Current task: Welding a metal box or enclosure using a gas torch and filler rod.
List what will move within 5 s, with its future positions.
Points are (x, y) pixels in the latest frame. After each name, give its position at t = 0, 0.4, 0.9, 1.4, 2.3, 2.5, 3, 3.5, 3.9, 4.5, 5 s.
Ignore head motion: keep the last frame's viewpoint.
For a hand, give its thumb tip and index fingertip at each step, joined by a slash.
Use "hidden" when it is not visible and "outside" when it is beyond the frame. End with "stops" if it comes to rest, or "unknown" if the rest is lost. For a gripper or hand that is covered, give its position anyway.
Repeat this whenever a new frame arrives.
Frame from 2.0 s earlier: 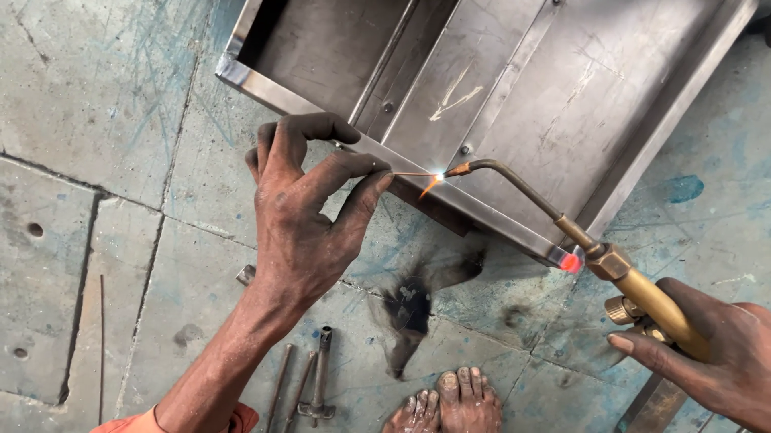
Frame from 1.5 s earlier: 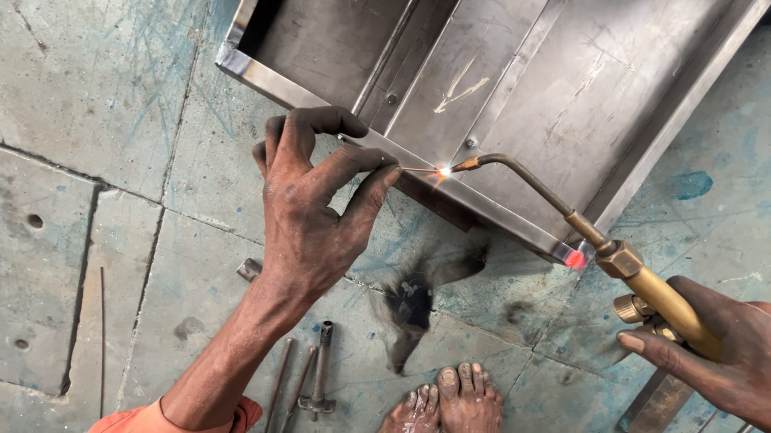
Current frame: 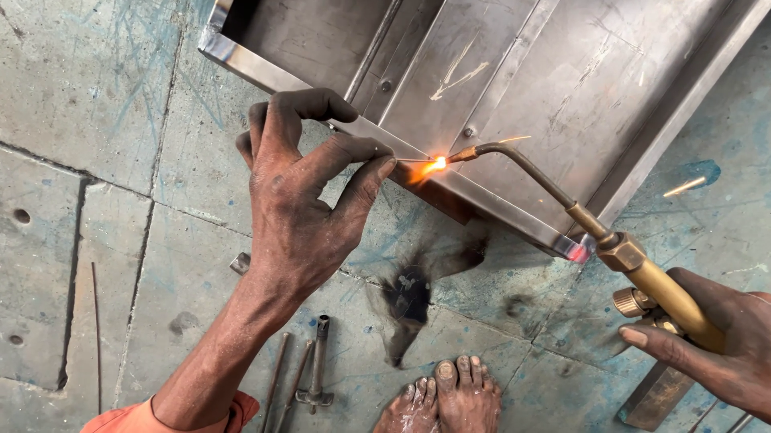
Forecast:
brass gas welding torch: (619, 251) (622, 252) (618, 252) (618, 252) (614, 252) (613, 252) (612, 251) (610, 249) (608, 249) (633, 246) (592, 267)
ball-peen hammer: (241, 262) (241, 262) (241, 262) (241, 262) (241, 262) (241, 262) (241, 262) (241, 262) (241, 262) (241, 262) (222, 322)
left hand: (391, 173)/(382, 155) (387, 172)/(379, 156) (387, 172)/(376, 157) (387, 170)/(378, 157) (388, 169)/(380, 155) (390, 169)/(380, 152) (387, 168)/(380, 152) (387, 166)/(379, 152) (389, 166)/(380, 155) (400, 172)/(388, 163) (244, 321)/(207, 298)
right hand: (617, 332)/(647, 312) (616, 332)/(645, 310) (611, 330)/(640, 309) (611, 332)/(637, 311) (605, 328)/(633, 309) (606, 329)/(632, 309) (603, 330)/(631, 311) (601, 328)/(628, 305) (600, 327)/(624, 305) (645, 303)/(656, 281) (601, 336)/(596, 287)

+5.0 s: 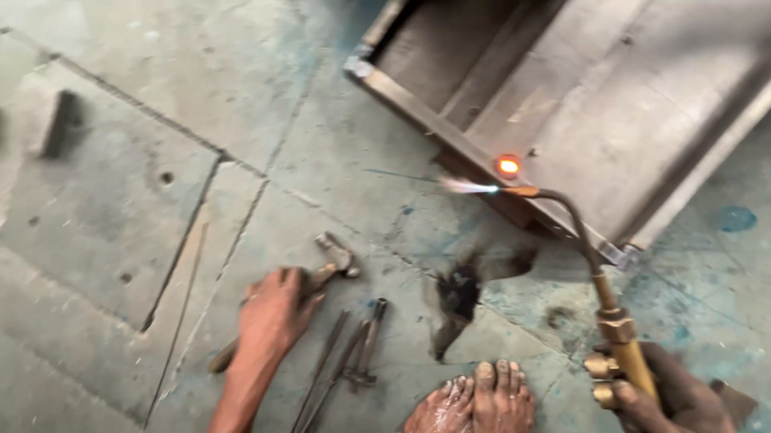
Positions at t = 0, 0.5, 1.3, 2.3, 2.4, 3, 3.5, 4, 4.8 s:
brass gas welding torch: (616, 325) (625, 289) (698, 315) (638, 307) (621, 324) (671, 304) (662, 309) stops
long copper filler rod: (179, 325) (178, 311) (93, 143) (268, 191) (266, 195) (248, 176) (287, 169) (296, 168) (302, 168)
ball-peen hammer: (307, 286) (223, 308) stops
left hand: (314, 298)/(293, 271) (195, 288)/(190, 279) (248, 198)/(243, 191) (298, 189)/(284, 192) (292, 188)/(278, 192) (286, 167)/(270, 159) (360, 174)/(345, 163) stops
right hand: (620, 388)/(618, 347) (626, 342)/(633, 315) (691, 388)/(697, 358) (670, 400)/(688, 332) (656, 415)/(660, 345) (704, 385)/(711, 353) (641, 386)/(674, 359) (648, 385)/(683, 369) (645, 391)/(686, 363)

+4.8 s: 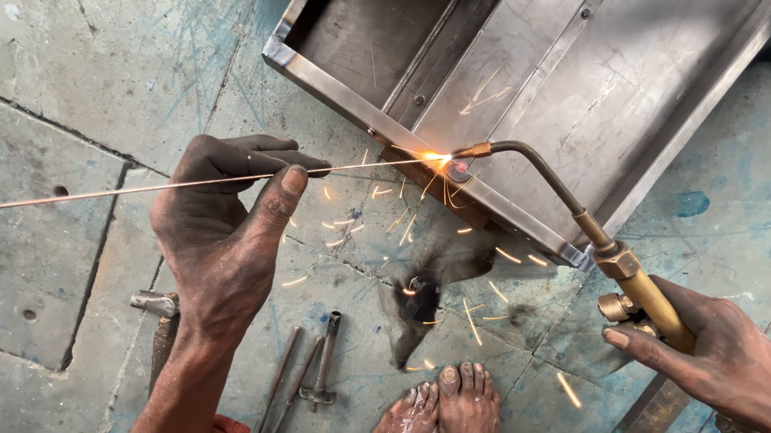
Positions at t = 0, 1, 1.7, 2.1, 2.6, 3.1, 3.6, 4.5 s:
brass gas welding torch: (616, 260) (614, 266) (614, 270) (614, 271) (612, 273) (610, 278) (605, 277) (605, 304)
long copper filler rod: (214, 182) (244, 185) (252, 179) (254, 176) (259, 152) (261, 133) (262, 135) (248, 119)
left hand: (299, 178)/(277, 166) (335, 185)/(326, 172) (334, 182)/(327, 172) (339, 180)/(329, 177) (323, 159)/(312, 155) (301, 143)/(296, 128) (312, 151)/(306, 133) (273, 134)/(264, 119)
right hand: (607, 336)/(637, 300) (615, 343)/(648, 328) (617, 351)/(654, 336) (616, 351)/(650, 337) (613, 353)/(643, 339) (612, 356)/(640, 338) (607, 354)/(632, 336) (606, 362)/(596, 356)

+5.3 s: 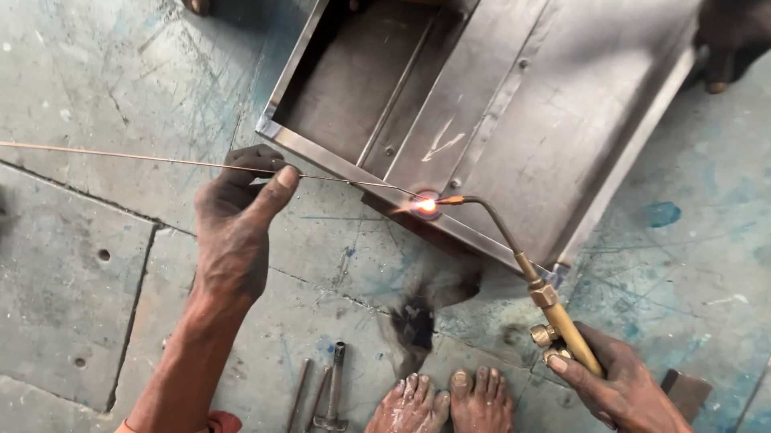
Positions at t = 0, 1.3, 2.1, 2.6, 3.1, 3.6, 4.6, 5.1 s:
brass gas welding torch: (543, 293) (546, 296) (542, 300) (541, 306) (539, 302) (538, 298) (535, 298) (555, 250)
long copper filler rod: (214, 165) (249, 162) (253, 171) (256, 177) (254, 175) (248, 173) (248, 176) (177, 170)
left hand: (292, 180)/(286, 163) (315, 177)/(307, 164) (318, 184)/(311, 173) (321, 193)/(312, 182) (327, 191)/(317, 185) (322, 188)/(312, 182) (324, 194)/(315, 187) (255, 171)/(254, 169)
right hand: (544, 352)/(559, 342) (544, 348)/(559, 340) (540, 353)/(553, 342) (544, 361)/(555, 355) (537, 355)/(548, 350) (536, 352)/(554, 348) (534, 353)/(548, 349) (573, 319)/(586, 307)

